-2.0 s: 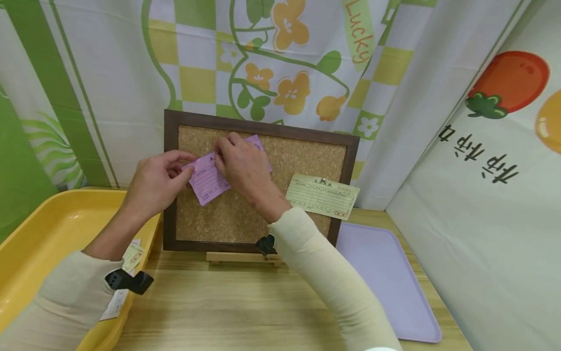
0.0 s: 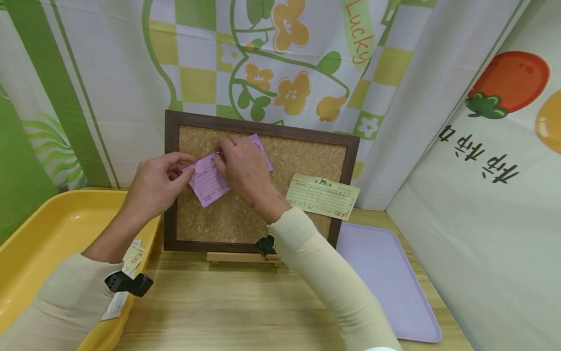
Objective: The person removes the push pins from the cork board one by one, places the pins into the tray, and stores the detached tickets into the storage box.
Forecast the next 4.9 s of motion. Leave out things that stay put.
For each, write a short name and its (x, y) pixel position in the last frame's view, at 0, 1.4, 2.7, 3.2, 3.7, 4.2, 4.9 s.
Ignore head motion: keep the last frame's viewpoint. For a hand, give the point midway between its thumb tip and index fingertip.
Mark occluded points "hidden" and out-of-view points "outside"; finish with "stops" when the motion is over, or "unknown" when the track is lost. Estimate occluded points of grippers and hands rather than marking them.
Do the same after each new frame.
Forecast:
pink paper ticket: (221, 174) (221, 173) (222, 174) (222, 175) (219, 180) (217, 184) (212, 196)
small metal push pin: (216, 154) (215, 156) (214, 157) (214, 158) (213, 165) (226, 173) (256, 199)
left hand: (201, 166) (201, 167) (201, 168) (201, 168) (199, 170) (195, 176) (186, 191)
right hand: (225, 153) (223, 154) (222, 157) (220, 157) (223, 166) (234, 176) (264, 200)

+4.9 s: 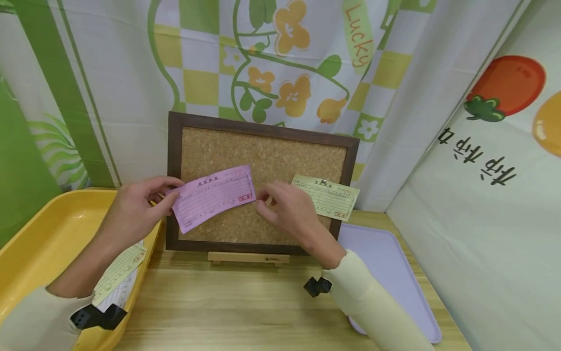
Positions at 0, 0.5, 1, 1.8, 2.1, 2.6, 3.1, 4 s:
pink paper ticket: (214, 196) (202, 212) (188, 218) (156, 216) (142, 216) (121, 219) (105, 224) (113, 265)
small metal push pin: (257, 199) (278, 221) (297, 229) (329, 234) (338, 238) (346, 240) (349, 246) (354, 256)
left hand: (189, 191) (176, 205) (161, 212) (125, 211) (108, 209) (85, 209) (79, 214) (92, 224)
right hand: (265, 200) (284, 223) (302, 231) (335, 235) (344, 237) (351, 240) (353, 247) (357, 255)

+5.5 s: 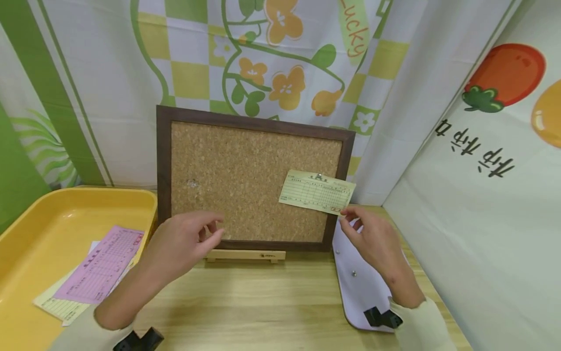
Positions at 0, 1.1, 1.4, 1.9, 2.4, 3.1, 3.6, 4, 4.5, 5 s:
left hand: (228, 225) (275, 194) (279, 186) (291, 177) (297, 175) (297, 179) (297, 180) (298, 182) (299, 184) (300, 189)
right hand: (345, 216) (333, 188) (330, 184) (328, 180) (325, 177) (323, 176) stops

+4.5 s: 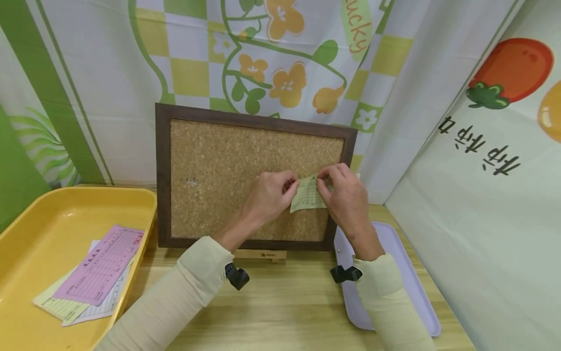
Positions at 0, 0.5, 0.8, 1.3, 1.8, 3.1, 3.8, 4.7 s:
pale yellow paper ticket: (317, 193) (318, 197) (316, 199) (310, 206) (294, 213) (227, 220) (183, 213) (135, 214)
small metal push pin: (318, 176) (318, 176) (319, 180) (320, 188) (324, 196) (348, 222) (362, 231) (369, 239)
left hand: (301, 183) (302, 187) (298, 188) (289, 192) (276, 197) (203, 206) (151, 200) (96, 203)
right hand: (324, 177) (323, 177) (322, 181) (324, 189) (328, 198) (352, 222) (364, 231) (372, 238)

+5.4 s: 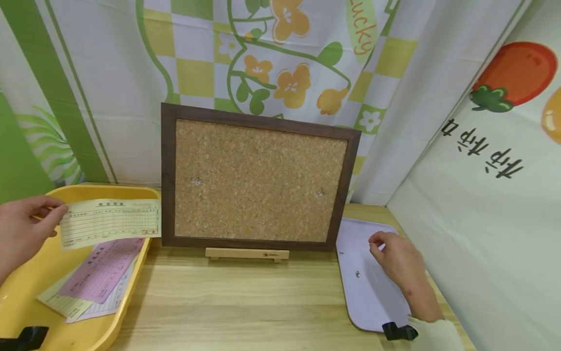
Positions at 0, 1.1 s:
pale yellow paper ticket: (110, 221) (85, 239)
left hand: (69, 207) (58, 223)

